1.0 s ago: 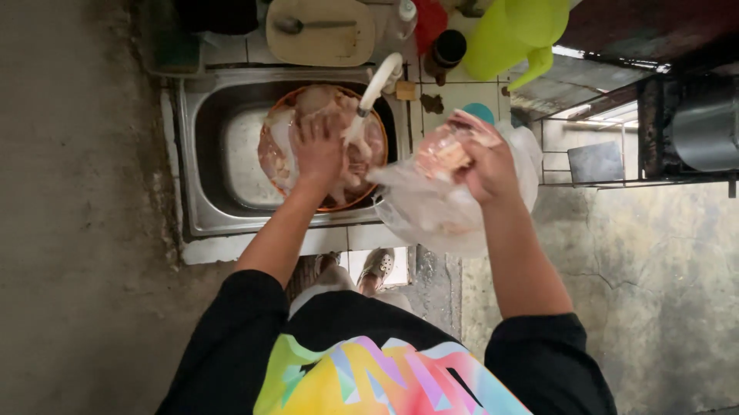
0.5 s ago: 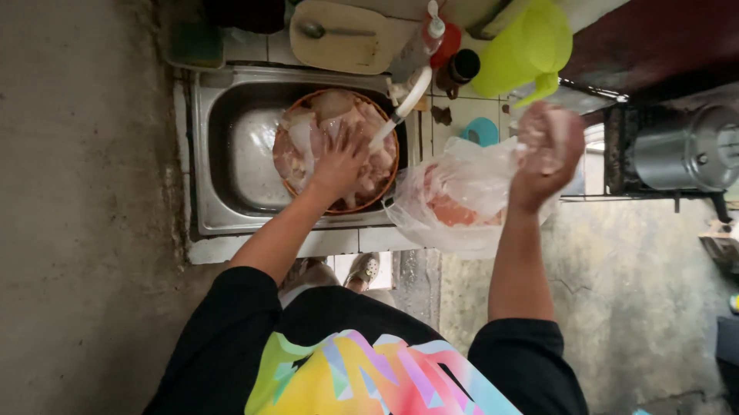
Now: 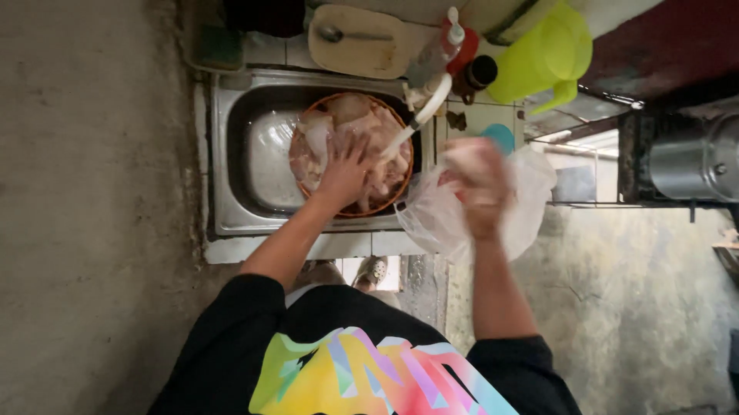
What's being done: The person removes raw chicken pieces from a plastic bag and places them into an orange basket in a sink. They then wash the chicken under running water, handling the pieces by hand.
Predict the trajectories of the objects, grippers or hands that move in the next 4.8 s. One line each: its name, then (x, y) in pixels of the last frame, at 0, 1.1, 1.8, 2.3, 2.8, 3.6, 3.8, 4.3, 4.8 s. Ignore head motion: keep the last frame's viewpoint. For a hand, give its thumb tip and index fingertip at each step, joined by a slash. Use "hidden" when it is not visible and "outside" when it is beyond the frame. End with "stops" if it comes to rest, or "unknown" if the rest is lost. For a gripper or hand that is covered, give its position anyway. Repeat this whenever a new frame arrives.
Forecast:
raw chicken piece: (471, 167) (348, 140) (367, 155) hidden hidden hidden hidden hidden hidden
translucent white plastic bag: (462, 210) (462, 210) (462, 210) (462, 210) (472, 212) (495, 211) (522, 209) (512, 210) (512, 210)
left hand: (374, 182)/(379, 153) (327, 175)/(308, 149) (357, 192)/(364, 190) (402, 189)/(402, 175) (429, 249)/(450, 209) (450, 204)/(455, 189) (385, 129)/(386, 130) (394, 116)/(397, 115) (423, 156)/(413, 145)
right hand: (480, 162)/(481, 151) (355, 154)/(347, 136) (381, 201)/(381, 186) (463, 211)/(468, 200) (441, 226)/(478, 210) (491, 218)/(517, 199) (452, 179)/(460, 167) (383, 123)/(378, 123) (424, 124)/(423, 121)

